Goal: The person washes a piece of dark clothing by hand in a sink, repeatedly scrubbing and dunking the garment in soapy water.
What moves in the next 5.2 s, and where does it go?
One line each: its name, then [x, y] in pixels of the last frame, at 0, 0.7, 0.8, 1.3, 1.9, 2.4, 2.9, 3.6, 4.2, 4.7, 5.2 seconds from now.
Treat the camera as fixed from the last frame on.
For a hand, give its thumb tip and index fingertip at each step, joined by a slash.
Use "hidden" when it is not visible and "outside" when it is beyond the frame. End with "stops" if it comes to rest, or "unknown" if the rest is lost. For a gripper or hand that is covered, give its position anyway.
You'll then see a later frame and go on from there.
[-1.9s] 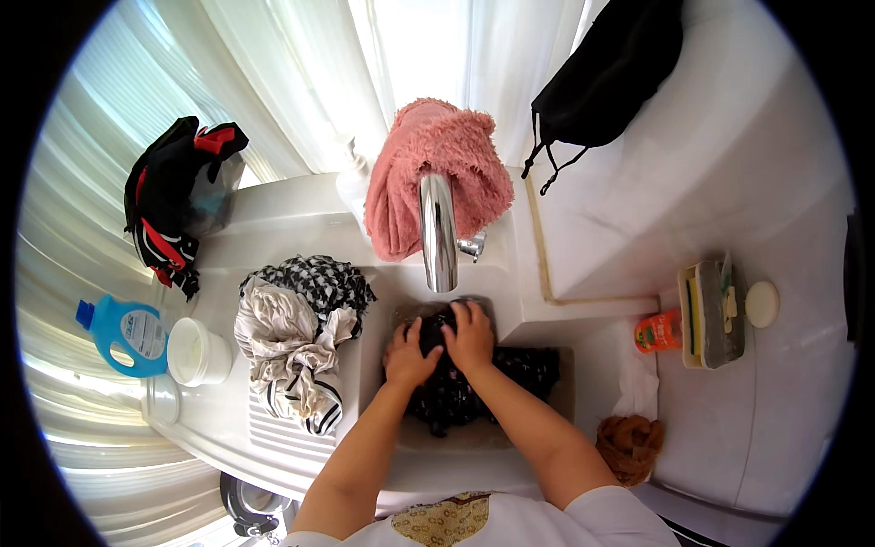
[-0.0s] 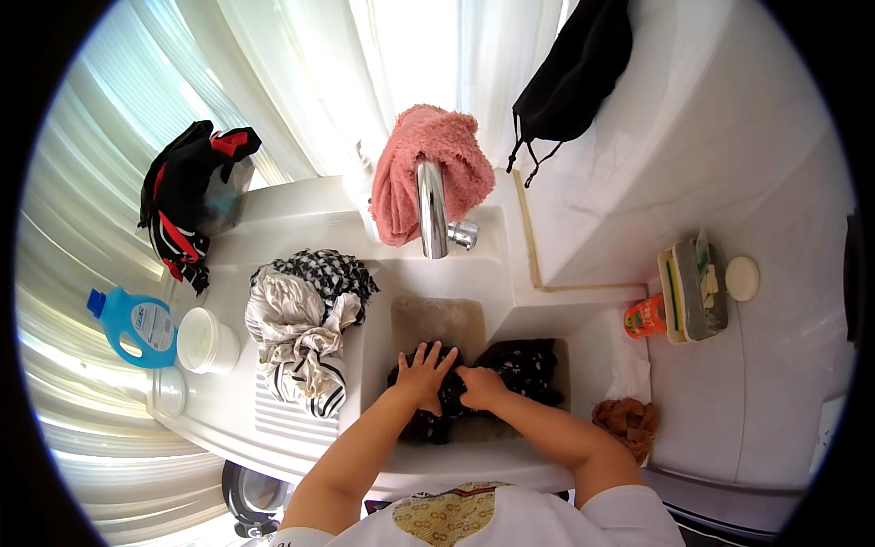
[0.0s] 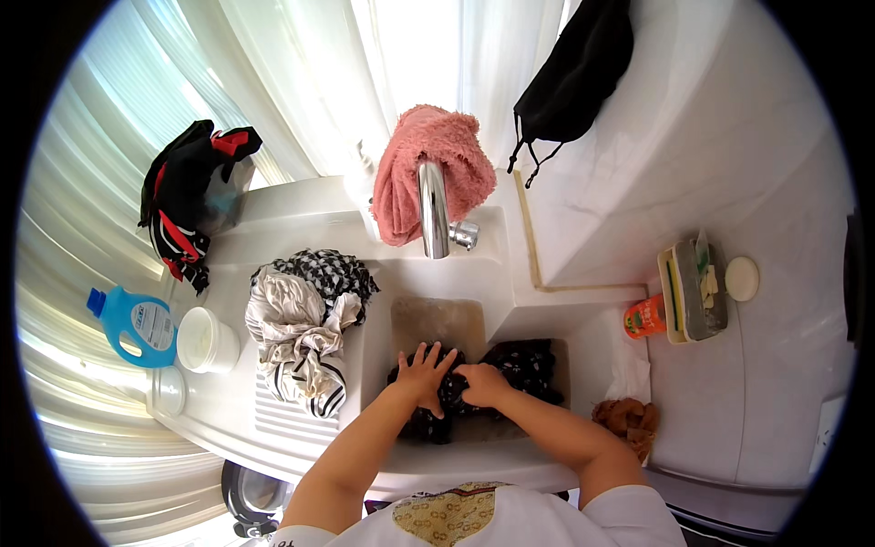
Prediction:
black floral garment: [462, 386] [457, 376] [457, 380] [452, 386] [467, 381] [450, 389] [455, 400] [462, 379] [452, 403] [450, 402] [458, 369]
left hand: [437, 416]/[451, 354] [420, 351]/[406, 312] [428, 360]/[429, 315] [421, 325]/[413, 325] [413, 346]/[427, 348] [424, 340]/[440, 346] [426, 356]/[427, 337] [405, 342]/[424, 338] [442, 361]/[448, 369] [438, 392]/[444, 378] [396, 352]/[424, 332]
right hand: [468, 390]/[457, 373] [446, 372]/[441, 339] [439, 370]/[436, 333] [447, 351]/[453, 331] [407, 377]/[422, 377] [435, 316]/[447, 329] [441, 370]/[433, 335] [405, 390]/[404, 372] [453, 336]/[463, 342] [449, 419]/[436, 364] [512, 339]/[504, 319]

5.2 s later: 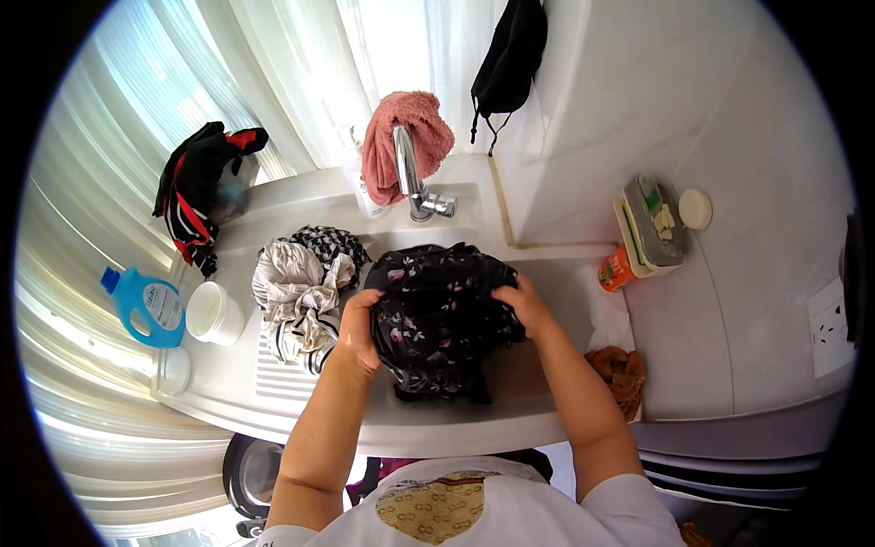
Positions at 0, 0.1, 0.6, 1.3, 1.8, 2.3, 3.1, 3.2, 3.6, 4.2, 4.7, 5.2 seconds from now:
black floral garment: [442, 317] [440, 331] [439, 350] [441, 364] [449, 348] [437, 358] [436, 364] [442, 359] [449, 341] [439, 351] [442, 353] [440, 374]
left hand: [384, 294]/[408, 279] [392, 311]/[399, 301] [425, 341]/[420, 298] [404, 293]/[398, 301] [404, 310]/[419, 313] [413, 305]/[421, 318] [405, 303]/[401, 300] [399, 302]/[412, 305] [405, 304]/[418, 306] [396, 317]/[416, 317] [409, 346]/[385, 331] [432, 341]/[419, 307]
right hand: [490, 291]/[483, 277] [485, 283]/[480, 284] [435, 333]/[430, 297] [427, 324]/[437, 306] [406, 330]/[415, 322] [420, 308]/[431, 319] [425, 319]/[425, 314] [416, 334]/[412, 327] [404, 330]/[413, 328] [430, 325]/[430, 312] [457, 307]/[455, 286] [433, 328]/[425, 301]

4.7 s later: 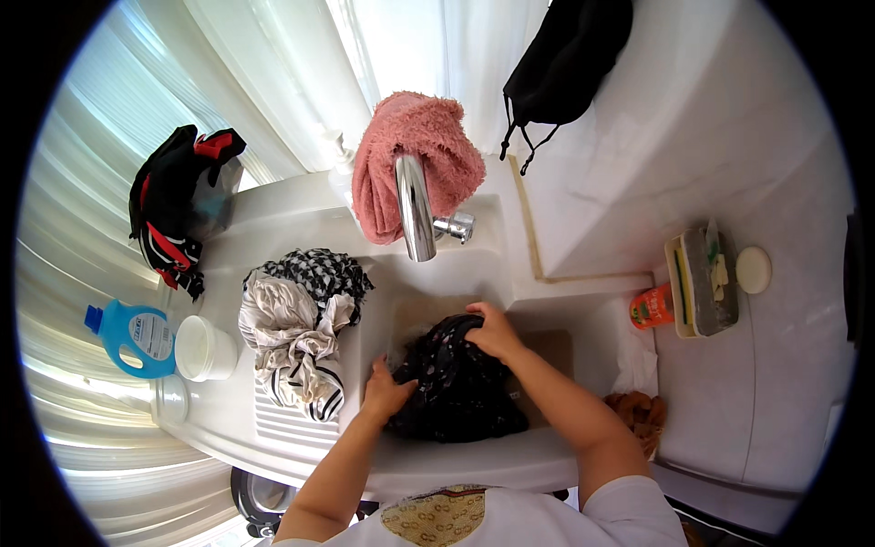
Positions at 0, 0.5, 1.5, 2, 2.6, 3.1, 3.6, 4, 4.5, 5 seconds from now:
black floral garment: [454, 383] [450, 396] [447, 397] [447, 379] [442, 401] [444, 405] [449, 387] [451, 392] [442, 388] [447, 379]
left hand: [418, 377]/[391, 357] [442, 359]/[427, 322] [416, 346]/[433, 348] [432, 365]/[416, 325] [400, 319]/[418, 320] [408, 330]/[423, 337] [426, 354]/[423, 322] [429, 355]/[424, 334] [417, 326]/[436, 330] [413, 317]/[402, 313]
right hand: [471, 332]/[468, 307] [442, 347]/[433, 317] [411, 376]/[423, 355] [428, 344]/[432, 312] [404, 356]/[411, 337] [405, 352]/[416, 356] [432, 367]/[429, 330] [463, 364]/[460, 334] [440, 334]/[446, 323] [445, 311]/[457, 297]

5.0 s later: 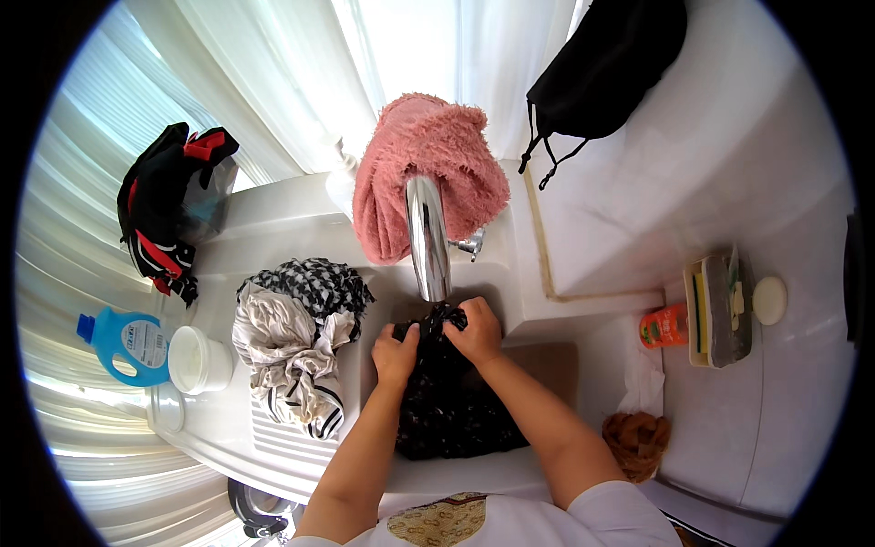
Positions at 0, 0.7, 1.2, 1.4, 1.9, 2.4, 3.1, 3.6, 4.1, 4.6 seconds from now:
black floral garment: [448, 394] [444, 405] [448, 415] [445, 416] [450, 396] [447, 409] [448, 389] [448, 400] [449, 400] [456, 403]
left hand: [414, 329]/[402, 323] [421, 331]/[421, 334] [410, 332]/[431, 340] [413, 341]/[429, 347] [415, 335]/[403, 329] [433, 381]/[428, 359] [396, 333]/[408, 333] [434, 364]/[429, 335] [415, 327]/[412, 328] [410, 346]/[425, 349]
right hand: [447, 323]/[460, 309] [438, 362]/[444, 339] [423, 367]/[438, 359] [420, 350]/[441, 354] [447, 315]/[462, 313] [459, 373]/[456, 354] [479, 345]/[457, 316] [452, 370]/[440, 330] [437, 340]/[451, 322] [414, 369]/[424, 375]

